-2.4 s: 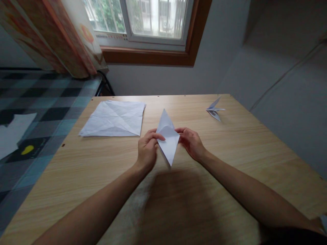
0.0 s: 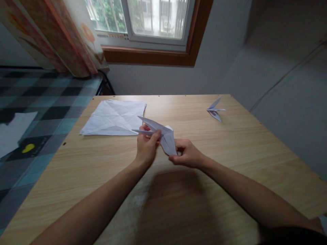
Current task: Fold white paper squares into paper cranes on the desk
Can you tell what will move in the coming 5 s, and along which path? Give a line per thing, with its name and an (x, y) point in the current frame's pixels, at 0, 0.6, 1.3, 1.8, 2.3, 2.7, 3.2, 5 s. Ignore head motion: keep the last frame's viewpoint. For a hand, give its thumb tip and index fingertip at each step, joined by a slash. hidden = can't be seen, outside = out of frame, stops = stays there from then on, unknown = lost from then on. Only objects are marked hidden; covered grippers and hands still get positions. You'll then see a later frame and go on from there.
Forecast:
creased white origami paper: (163, 136) (167, 137) (169, 138) (168, 139) (172, 135) (176, 141) (178, 147) (114, 115)
right hand: (170, 158)/(177, 157) (173, 142)/(173, 127) (176, 140)/(174, 125) (179, 135)/(182, 139) (189, 126)/(194, 125) (195, 131)/(196, 124) (173, 151)/(171, 132) (211, 116)/(222, 108)

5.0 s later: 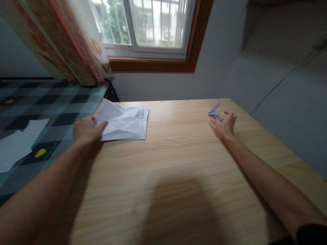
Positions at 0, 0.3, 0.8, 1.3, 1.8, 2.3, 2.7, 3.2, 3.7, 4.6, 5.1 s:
white origami crane paper: (215, 114) (212, 112) (203, 117) (176, 138) (179, 138) (182, 135) (180, 134) (180, 134) (184, 138) (178, 134) (181, 141)
left hand: (111, 121)/(99, 122) (135, 123)/(127, 114) (143, 122)/(143, 120) (175, 140)/(169, 128) (172, 139)/(166, 138) (178, 143)/(169, 142) (178, 143)/(172, 144) (176, 141)/(172, 141) (177, 142)/(180, 143) (174, 144)/(171, 132) (176, 145)/(172, 141)
right hand: (212, 120)/(223, 112) (206, 119)/(214, 108) (203, 123)/(201, 124) (181, 141)/(178, 143) (192, 136)/(184, 130) (177, 144)/(181, 137) (176, 146)/(180, 138) (178, 148)/(181, 132) (174, 149)/(178, 141) (179, 140)/(184, 139) (178, 144)/(182, 141)

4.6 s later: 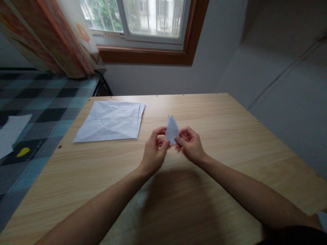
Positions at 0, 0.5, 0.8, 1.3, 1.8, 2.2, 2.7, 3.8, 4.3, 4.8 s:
white origami crane paper: (172, 131) (174, 140) (176, 147) (174, 145) (177, 145) (182, 138) (172, 141) (170, 148) (172, 146) (170, 141)
left hand: (169, 142)/(166, 129) (171, 142)/(167, 138) (171, 144)/(167, 129) (173, 147)/(168, 143) (165, 139)/(165, 145) (167, 141)/(163, 146) (170, 139)/(164, 133) (167, 145)/(162, 145) (168, 137)/(168, 140) (169, 140)/(162, 129)
right hand: (174, 138)/(179, 137) (173, 141)/(178, 138) (173, 142)/(178, 141) (176, 141)/(177, 138) (178, 141)/(180, 140) (184, 133)/(184, 134) (173, 139)/(175, 138) (169, 145)/(173, 142) (172, 146)/(174, 136) (174, 142)/(172, 134)

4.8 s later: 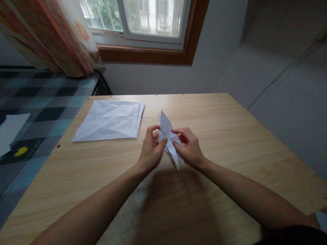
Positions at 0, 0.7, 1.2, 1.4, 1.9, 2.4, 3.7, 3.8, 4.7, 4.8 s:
left hand: (169, 140)/(161, 129) (167, 137)/(160, 139) (169, 143)/(163, 133) (168, 143)/(160, 132) (165, 144)/(160, 134) (168, 145)/(161, 135) (166, 143)/(173, 138) (170, 143)/(173, 139) (159, 138)/(163, 137) (161, 138)/(164, 137)
right hand: (173, 142)/(171, 134) (173, 142)/(169, 134) (177, 138)/(173, 137) (178, 135)/(178, 134) (172, 146)/(171, 145) (172, 144)/(173, 138) (174, 138)/(179, 132) (175, 137)/(176, 133) (181, 136)/(176, 138) (178, 136)/(175, 135)

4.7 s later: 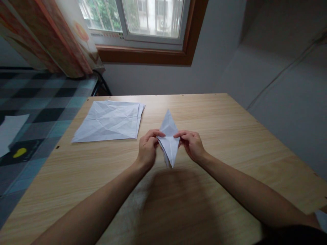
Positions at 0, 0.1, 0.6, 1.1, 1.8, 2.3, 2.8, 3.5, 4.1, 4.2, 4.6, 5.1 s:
white origami crane paper: (169, 138) (170, 139) (175, 142) (167, 137) (170, 139) (170, 138) (168, 137) (168, 134) (180, 133) (180, 134) (190, 145) (184, 131)
left hand: (159, 139)/(163, 138) (161, 138)/(164, 137) (169, 140)/(168, 143) (166, 136)/(158, 130) (174, 148)/(169, 128) (171, 144)/(165, 130) (160, 133)/(156, 134) (157, 130)/(152, 131) (167, 153)/(178, 133) (172, 157)/(182, 139) (171, 155)/(173, 162) (162, 136)/(160, 135)
right hand: (180, 136)/(176, 138) (178, 136)/(175, 136) (177, 136)/(177, 129) (171, 143)/(171, 137) (178, 134)/(178, 133) (173, 146)/(179, 135) (173, 149)/(180, 140) (190, 121)/(192, 127) (192, 119)/(197, 124) (192, 120)/(197, 124) (196, 126)/(200, 128) (207, 130)/(195, 136)

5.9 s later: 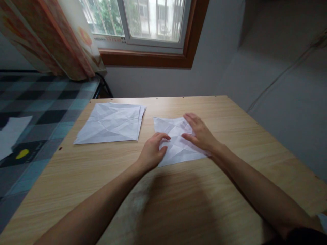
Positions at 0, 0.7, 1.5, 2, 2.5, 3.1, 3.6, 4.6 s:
white origami crane paper: (178, 141) (168, 135) (116, 122) (111, 119) (110, 119) (110, 119) (110, 119) (170, 117)
left hand: (164, 148)/(170, 140) (154, 133)/(157, 131) (124, 130)/(124, 122) (122, 129)/(122, 120) (166, 182)/(166, 133) (167, 194)/(169, 152) (135, 145)/(136, 131) (159, 105)/(159, 108)
right hand: (181, 135)/(182, 118) (193, 126)/(193, 120) (191, 128)/(192, 122) (194, 124)/(193, 121) (211, 141)/(204, 116) unknown

